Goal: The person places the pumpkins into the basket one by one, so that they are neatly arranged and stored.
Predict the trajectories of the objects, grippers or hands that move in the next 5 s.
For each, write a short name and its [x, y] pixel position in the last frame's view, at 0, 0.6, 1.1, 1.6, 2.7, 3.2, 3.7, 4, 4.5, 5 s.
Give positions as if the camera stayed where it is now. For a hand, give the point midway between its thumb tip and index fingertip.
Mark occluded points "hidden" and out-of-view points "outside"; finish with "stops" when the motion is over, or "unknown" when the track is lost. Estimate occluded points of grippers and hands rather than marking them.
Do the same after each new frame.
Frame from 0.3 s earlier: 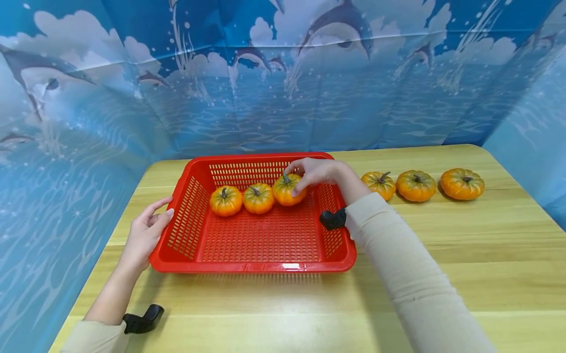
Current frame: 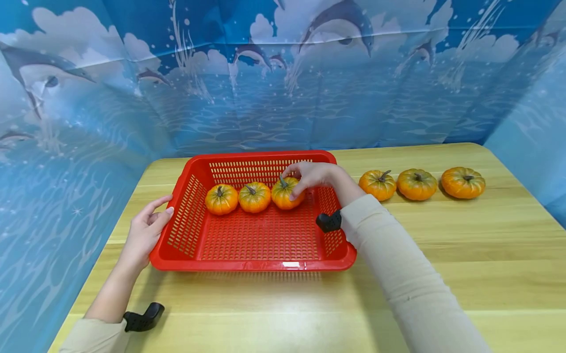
right hand: [295, 187] [295, 192] [294, 181] [299, 150] [375, 114] [421, 119] [455, 124] [471, 129] [495, 152] [497, 176]

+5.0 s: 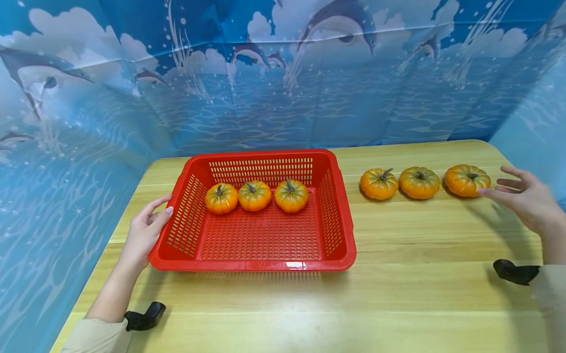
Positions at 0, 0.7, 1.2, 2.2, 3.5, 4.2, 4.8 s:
small orange pumpkin: [467, 180] [467, 178] [465, 175] [438, 143] [361, 130] [312, 134] [262, 158]
right hand: [499, 174] [482, 174] [481, 170] [454, 137] [378, 125] [328, 129] [276, 152]

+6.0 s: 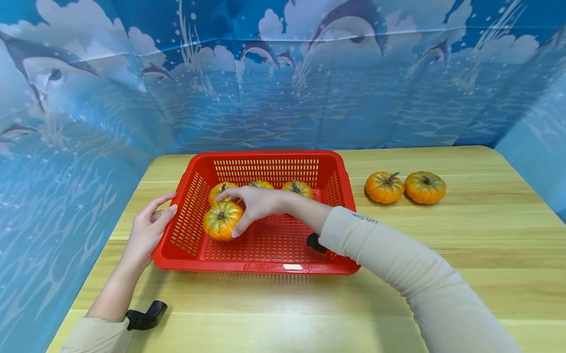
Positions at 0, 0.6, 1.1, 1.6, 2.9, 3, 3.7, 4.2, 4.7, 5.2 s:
small orange pumpkin: [224, 221] [225, 231] [219, 234] stops
right hand: [232, 218] [232, 229] [228, 232] [224, 232] [235, 223] [236, 219] [246, 186] [293, 154] [358, 139] [402, 148]

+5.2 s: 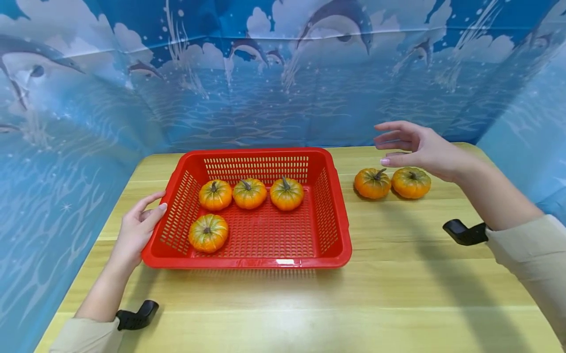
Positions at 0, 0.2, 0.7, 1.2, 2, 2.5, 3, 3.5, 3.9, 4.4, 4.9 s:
right hand: [388, 144] [397, 149] [422, 152] [436, 156] [439, 171] [433, 177] [426, 180] [421, 179] [422, 180] [423, 181] [431, 178]

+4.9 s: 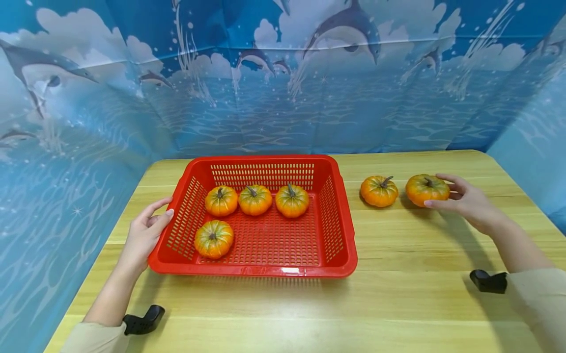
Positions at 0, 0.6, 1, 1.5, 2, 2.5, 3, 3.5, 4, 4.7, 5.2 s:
small orange-green pumpkin: [427, 190] [420, 179] [398, 174] [372, 175] [346, 177] [322, 169] [293, 172] [267, 180] [248, 193] [241, 212] [242, 225]
right hand: [439, 187] [435, 177] [412, 171] [386, 171] [359, 172] [335, 165] [306, 167] [277, 175] [258, 185] [251, 209] [251, 221]

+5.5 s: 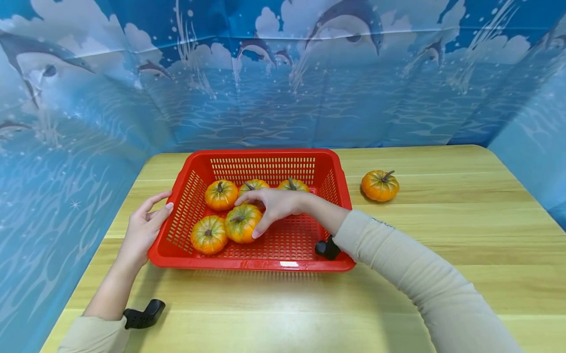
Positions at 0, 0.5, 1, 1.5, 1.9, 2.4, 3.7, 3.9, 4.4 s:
small orange-green pumpkin: [244, 224] [248, 229] [251, 232] stops
right hand: [252, 220] [255, 225] [259, 228] [260, 227] [258, 224] [258, 203] [373, 154] [386, 157] [406, 166]

